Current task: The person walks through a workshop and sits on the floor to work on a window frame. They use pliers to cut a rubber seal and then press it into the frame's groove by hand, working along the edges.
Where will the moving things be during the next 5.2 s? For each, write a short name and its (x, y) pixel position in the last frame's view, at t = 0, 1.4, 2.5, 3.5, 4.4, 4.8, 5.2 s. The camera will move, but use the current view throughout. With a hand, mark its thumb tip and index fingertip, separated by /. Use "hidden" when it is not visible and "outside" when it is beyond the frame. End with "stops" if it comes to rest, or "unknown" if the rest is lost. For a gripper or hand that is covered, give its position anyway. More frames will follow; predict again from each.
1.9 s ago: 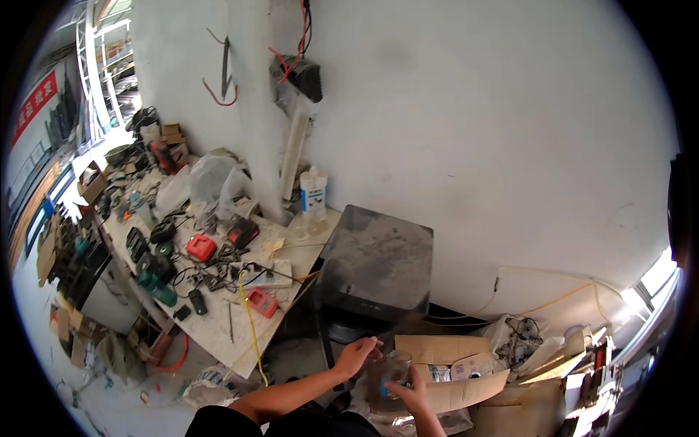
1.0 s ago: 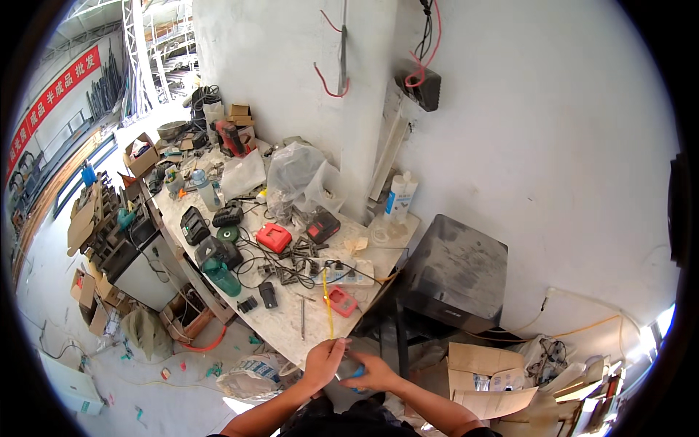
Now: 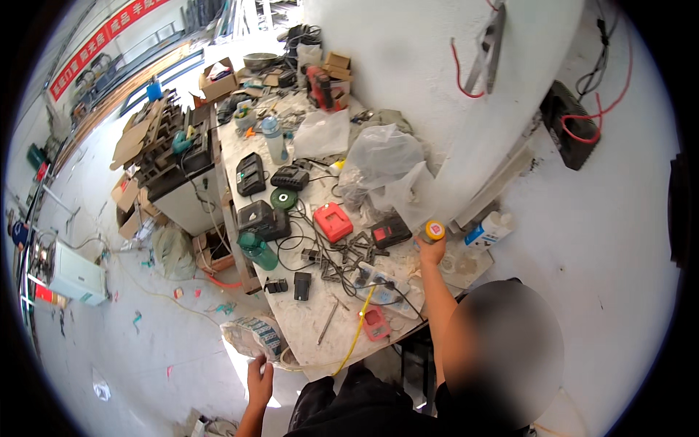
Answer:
right hand: (415, 238)/(436, 232) (274, 355)/(275, 354) (119, 361)/(119, 360) (94, 412)/(94, 410) unknown

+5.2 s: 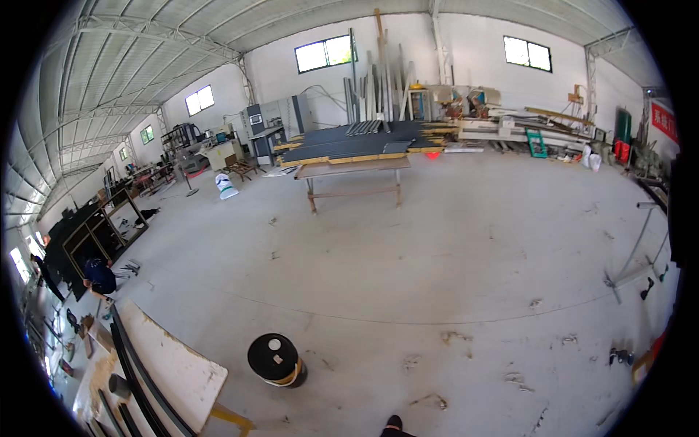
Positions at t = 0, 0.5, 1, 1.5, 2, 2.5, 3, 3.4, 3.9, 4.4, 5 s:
right hand: outside (362, 283)/(365, 286) (392, 296)/(393, 300) (304, 193)/(305, 196) (316, 215)/(318, 217) (279, 185)/(280, 186) (277, 189)/(278, 190) (278, 190)/(278, 190) (258, 157)/(259, 158) (266, 166)/(266, 166) (280, 144)/(281, 145)

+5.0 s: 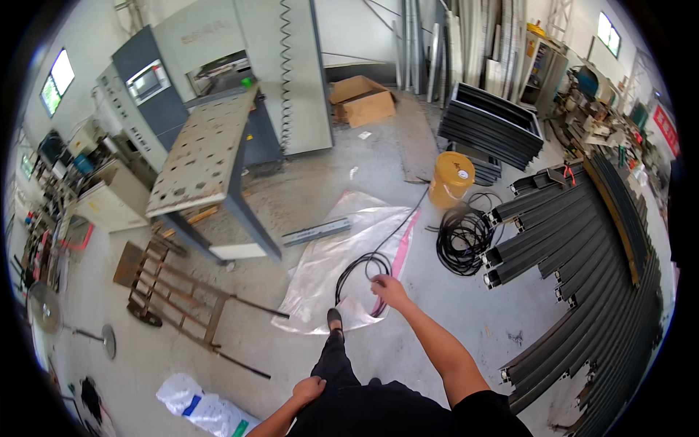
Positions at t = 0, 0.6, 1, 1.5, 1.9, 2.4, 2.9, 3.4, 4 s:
left hand: (324, 380)/(319, 383) (337, 267)/(328, 274) (378, 197)/(368, 205) (426, 148)/(415, 155) (429, 129)/(420, 136) (446, 116)/(439, 124) (462, 116)/(456, 121) (438, 127)/(436, 126) (432, 118)/(430, 120)
right hand: (374, 292)/(375, 289) (401, 274)/(406, 277) (415, 222)/(418, 227) (445, 191)/(448, 200) (467, 149)/(470, 152) (478, 122)/(482, 127) (488, 127)/(491, 134) (458, 162)/(458, 165) (452, 167)/(452, 169)

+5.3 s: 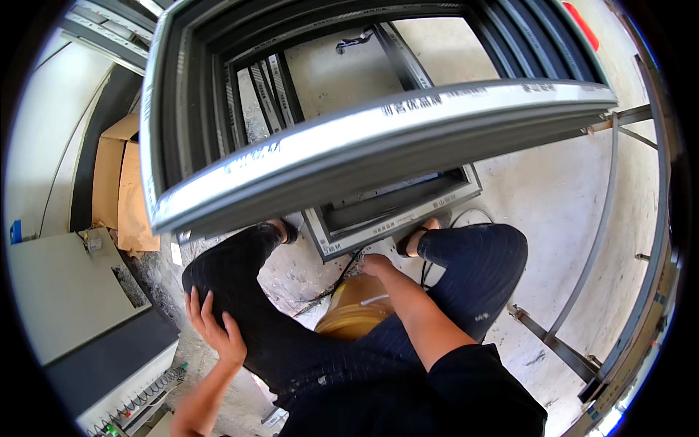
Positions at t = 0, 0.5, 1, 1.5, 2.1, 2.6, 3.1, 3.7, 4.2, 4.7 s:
black rubber seal strip: (341, 279) (334, 280) (327, 282) (305, 321) (303, 339) (346, 353) (336, 323) (332, 270) (322, 285) (294, 343)
left hand: (224, 313)/(209, 291) (218, 296)/(203, 273) (215, 301)/(201, 281) (295, 288)/(314, 290) (301, 307)/(326, 304) (335, 340)/(358, 338) (342, 298)/(350, 298) (324, 261)/(328, 268) (323, 272)/(335, 276) (304, 325)/(318, 322)
right hand: (359, 267)/(367, 262) (355, 258)/(365, 251) (321, 277)/(326, 273) (323, 330)/(327, 318) (340, 343)/(342, 330) (362, 321)/(361, 311) (341, 299)/(358, 289) unknown

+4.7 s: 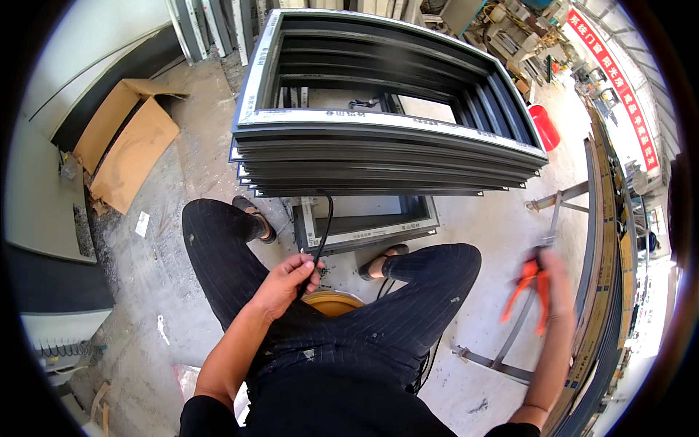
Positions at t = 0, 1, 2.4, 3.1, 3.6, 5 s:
black rubber seal strip: (316, 260) (332, 274) (314, 270) (276, 183) (292, 235) (257, 263)
orange-handled cutting pliers: (532, 282) (351, 311) (389, 350) (398, 349) stops
dark aluminium window frame: (393, 122) (393, 122) (393, 122) (417, 135) (410, 168) (366, 205)
left hand: (314, 263)/(323, 267) (317, 292)/(315, 288) (305, 279)/(321, 270) (303, 119)/(290, 125) (307, 170)/(299, 170) (239, 235)/(241, 236)
right hand: (549, 254)/(533, 264) (348, 325)/(349, 294) (397, 364)/(401, 339) (432, 169)/(460, 160) (433, 167)/(472, 168) (300, 304)/(301, 296)

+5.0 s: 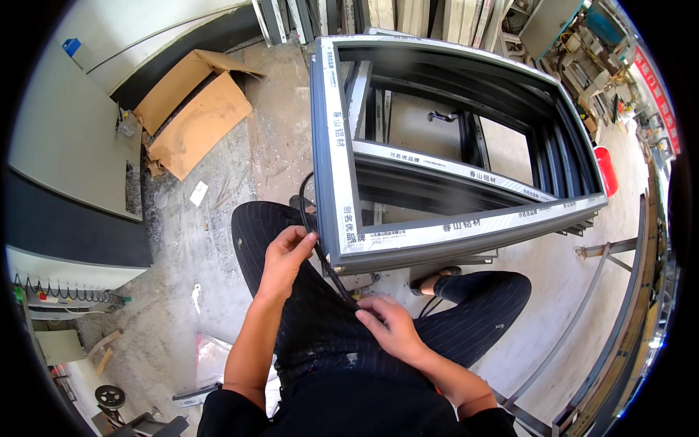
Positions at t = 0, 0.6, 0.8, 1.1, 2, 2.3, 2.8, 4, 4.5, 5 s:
black rubber seal strip: (327, 268) (330, 262) (332, 266) (323, 275) (329, 286) stops
left hand: (313, 236)/(313, 237) (333, 262)/(329, 252) (335, 265)/(332, 260) (322, 260)/(321, 258) (325, 267)/(320, 255) (327, 266)/(322, 254) (328, 267)/(328, 269) (328, 268)/(329, 272) (330, 274)/(331, 280) (333, 287)/(337, 290)
right hand: (361, 315)/(363, 307) (382, 331)/(383, 323) (373, 333)/(370, 327) (362, 331)/(364, 322) stops

